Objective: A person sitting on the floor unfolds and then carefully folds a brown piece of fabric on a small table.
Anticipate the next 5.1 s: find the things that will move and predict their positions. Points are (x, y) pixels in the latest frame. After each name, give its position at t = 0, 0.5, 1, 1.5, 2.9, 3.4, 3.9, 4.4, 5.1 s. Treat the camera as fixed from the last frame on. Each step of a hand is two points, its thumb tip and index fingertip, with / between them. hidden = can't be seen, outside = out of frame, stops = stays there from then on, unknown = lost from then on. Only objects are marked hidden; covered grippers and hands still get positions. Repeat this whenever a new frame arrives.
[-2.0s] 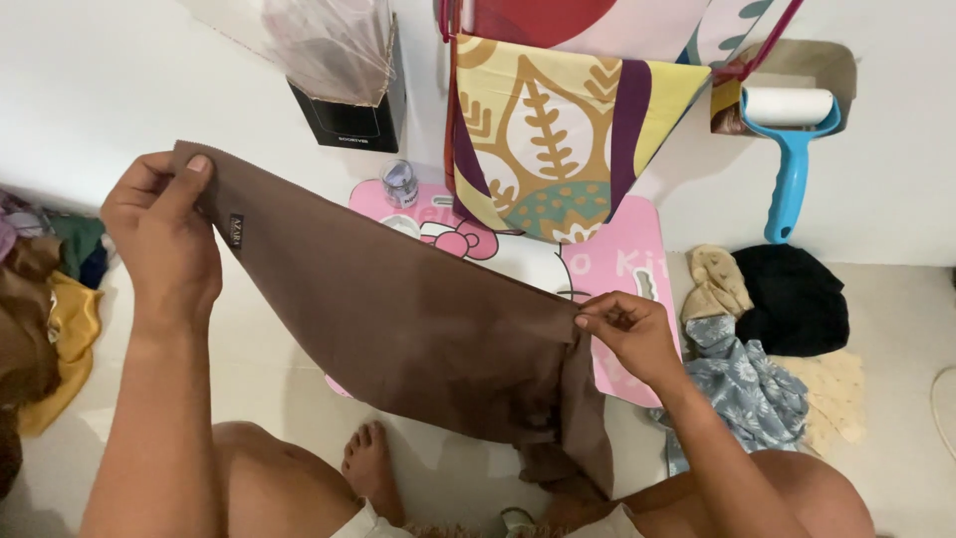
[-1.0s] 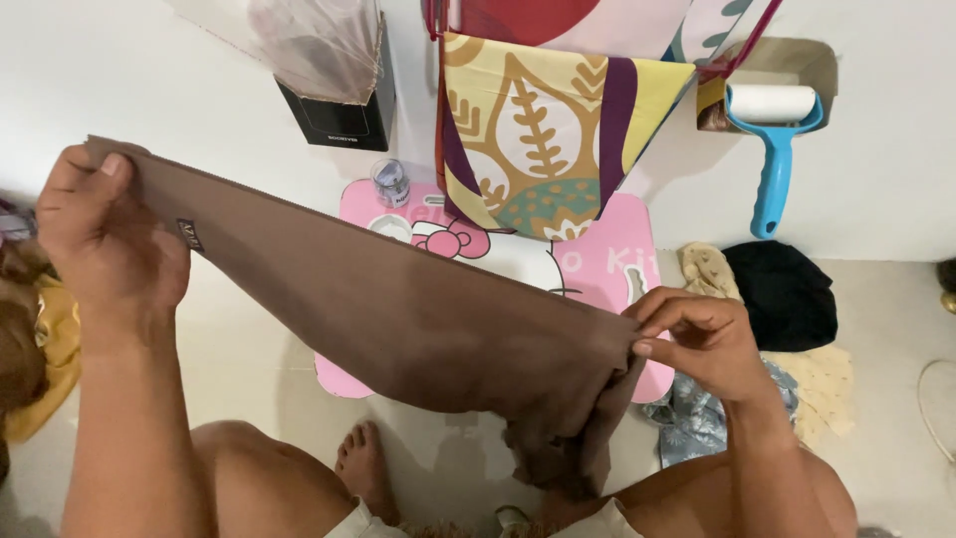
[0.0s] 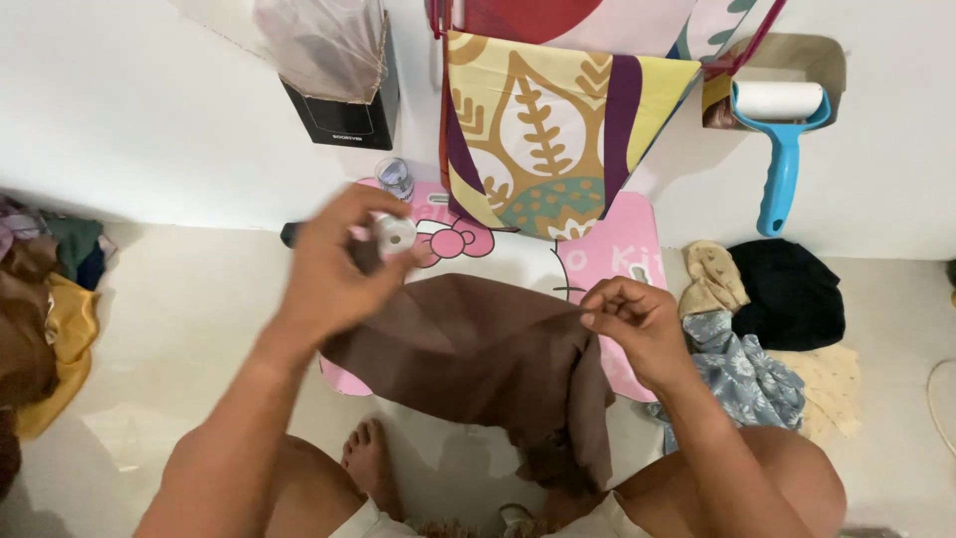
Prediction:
brown fabric: (485, 359) (500, 381) (490, 370) (468, 374) (443, 367) (450, 340) (443, 345) (442, 345) (427, 331)
left hand: (415, 261)/(405, 214) (516, 320)/(526, 317) (501, 304)/(509, 303) (489, 292)/(496, 297) (451, 291)/(452, 291) (451, 244)/(448, 241) (461, 237)/(455, 241) (468, 239)/(464, 238) (414, 213)/(416, 211)
right hand: (582, 323)/(588, 313) (539, 329)/(544, 316) (535, 341)/(542, 311) (508, 357)/(512, 339) (506, 346)/(523, 326) (537, 346)/(516, 324) (476, 369)/(485, 352) (468, 368)/(477, 354) (482, 393)/(494, 394)

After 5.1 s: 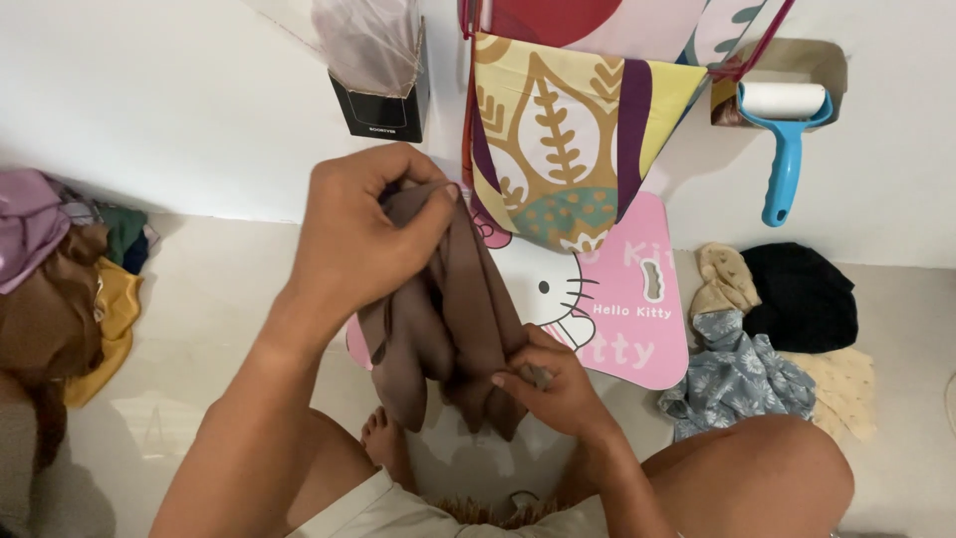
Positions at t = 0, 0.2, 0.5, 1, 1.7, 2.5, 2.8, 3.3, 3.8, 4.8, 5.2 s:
brown fabric: (448, 314) (444, 316) (450, 320) (453, 324) (462, 345) (458, 364) (465, 362) (455, 370) (461, 360) (459, 322) (453, 324)
left hand: (442, 197)/(443, 195) (402, 201)/(403, 197) (383, 207)/(385, 200) (373, 218)/(376, 214) (412, 259)/(413, 240) (490, 307)/(495, 310) (485, 299)/(485, 306) (500, 310)/(498, 311) (483, 300)/(484, 298) (359, 221)/(364, 222) (358, 219)/(365, 224)
right hand: (497, 380)/(509, 382) (540, 391)/(549, 388) (586, 377)/(592, 377) (595, 353)/(611, 355) (596, 322)/(590, 317) (540, 340)/(547, 317) (548, 332)/(545, 326) (496, 366)/(505, 350) (505, 380)/(534, 383) (608, 369)/(623, 372) (591, 379)/(602, 379)

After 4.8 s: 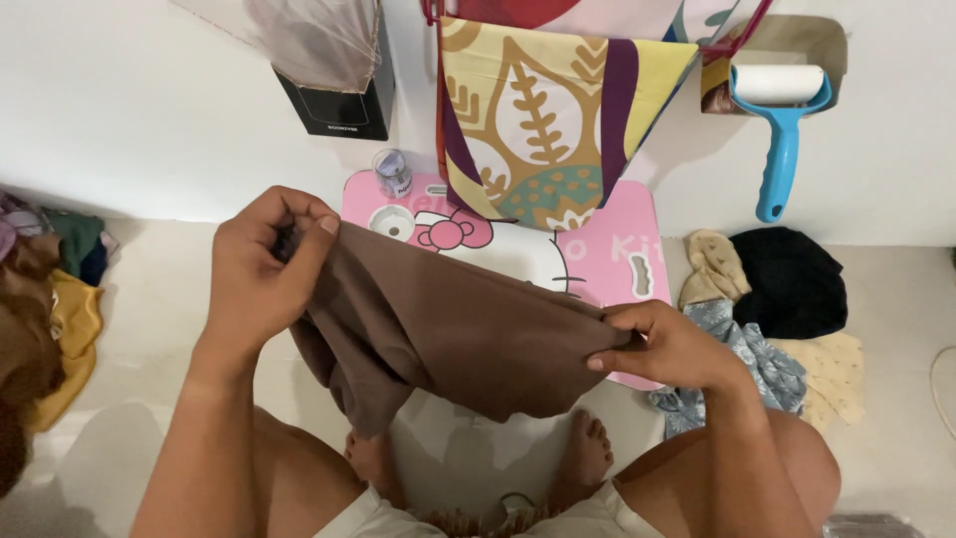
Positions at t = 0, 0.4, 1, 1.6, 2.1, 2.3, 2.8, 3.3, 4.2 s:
brown fabric: (441, 329) (434, 331) (415, 321) (409, 305) (405, 302) (410, 302) (408, 303) (408, 313) (421, 312)
left hand: (327, 227)/(333, 228) (326, 226)/(334, 230) (223, 179)/(239, 176) (189, 174)/(203, 171) (187, 180)/(199, 174) (197, 179)/(203, 172) (212, 178)/(212, 174) (223, 181)/(227, 176) (221, 180)/(226, 177)
right hand: (596, 369)/(611, 371) (579, 379)/(590, 379) (596, 381)/(612, 384) (593, 341)/(599, 332) (596, 325)/(612, 323) (605, 318)/(624, 321) (604, 327)/(601, 308) (597, 348)/(590, 339) (616, 350)/(638, 338)

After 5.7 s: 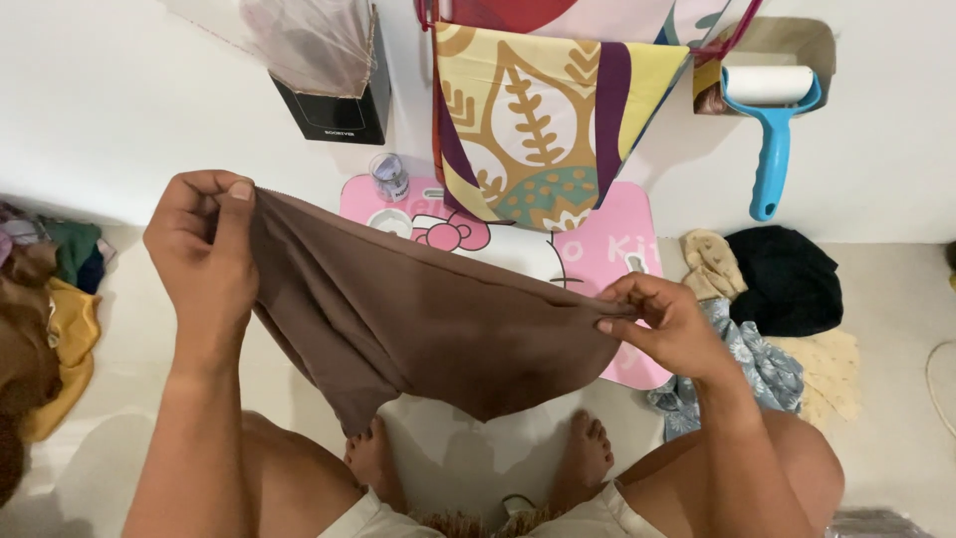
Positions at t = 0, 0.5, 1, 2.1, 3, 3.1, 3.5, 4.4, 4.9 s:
brown fabric: (418, 314) (413, 343) (402, 308) (401, 329) (399, 326) (399, 323) (401, 319) (399, 329) (403, 321)
left hand: (239, 191)/(244, 188) (236, 191)/(241, 188) (224, 193)/(231, 189) (310, 220)/(318, 223) (305, 218)/(314, 223) (305, 218)/(313, 223) (301, 215)/(309, 221) (309, 218)/(317, 223) (313, 216)/(321, 220)
right hand: (605, 329)/(606, 309) (603, 371)/(601, 354) (589, 320)/(587, 314) (510, 320)/(501, 312) (515, 321)/(532, 310) (518, 320)/(536, 309) (526, 315)/(550, 302) (509, 319)/(500, 313) (488, 293)/(491, 278)

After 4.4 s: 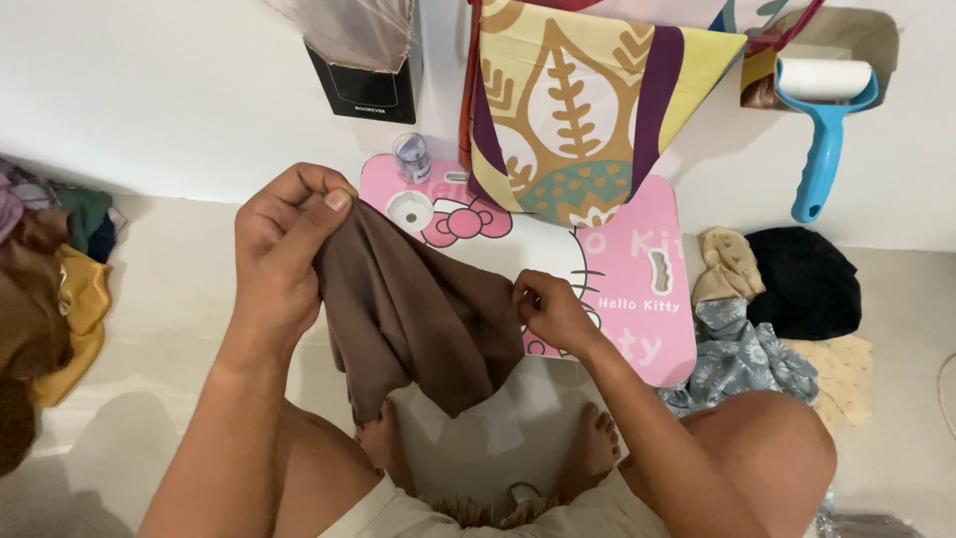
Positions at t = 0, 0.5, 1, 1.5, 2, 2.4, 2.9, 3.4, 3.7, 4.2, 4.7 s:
brown fabric: (418, 314) (424, 305) (408, 306) (415, 306) (420, 320) (404, 310) (417, 301) (469, 311) (488, 326) (497, 358) (459, 366)
left hand: (338, 193)/(345, 199) (343, 191)/(349, 197) (346, 191)/(352, 199) (350, 201)/(357, 207) (393, 213)/(398, 222) (308, 195)/(316, 202) (300, 190)/(309, 196) (297, 232)/(302, 236) (328, 277)/(325, 260) (351, 322)/(343, 331) (555, 353)/(557, 261)
right hand: (525, 308)/(517, 302) (507, 281)/(512, 266) (467, 331)/(472, 291) (482, 304)/(483, 287) (472, 307)/(473, 291) (517, 300)/(514, 293) (555, 291)/(554, 285) (720, 296)/(725, 285) (735, 301)/(744, 289) (778, 337)/(793, 298) (590, 330)/(580, 283)

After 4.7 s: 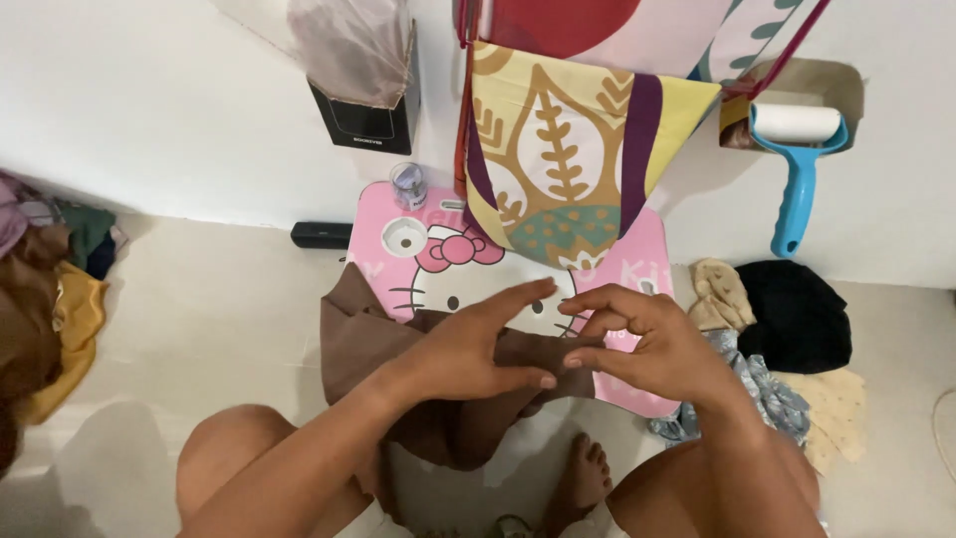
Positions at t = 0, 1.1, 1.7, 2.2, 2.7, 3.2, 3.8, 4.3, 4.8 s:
brown fabric: (448, 396) (447, 392) (453, 396) (460, 392) (466, 391) (459, 365) (456, 382) (461, 407) (464, 439)
left hand: (542, 384)/(546, 292) (523, 341)/(524, 342) (529, 353)/(526, 352) (496, 360)/(487, 357) (500, 356)/(501, 359) (439, 251)/(469, 224) (511, 334)/(508, 279) (522, 410)/(515, 401) (43, 332)/(42, 325)
right hand: (577, 361)/(567, 314) (547, 342)/(551, 336) (561, 349)/(563, 341) (591, 316)/(591, 311) (617, 316)/(618, 311) (554, 316)/(557, 312) (524, 334)/(528, 335) (557, 421)/(563, 417) (898, 326)/(887, 322)

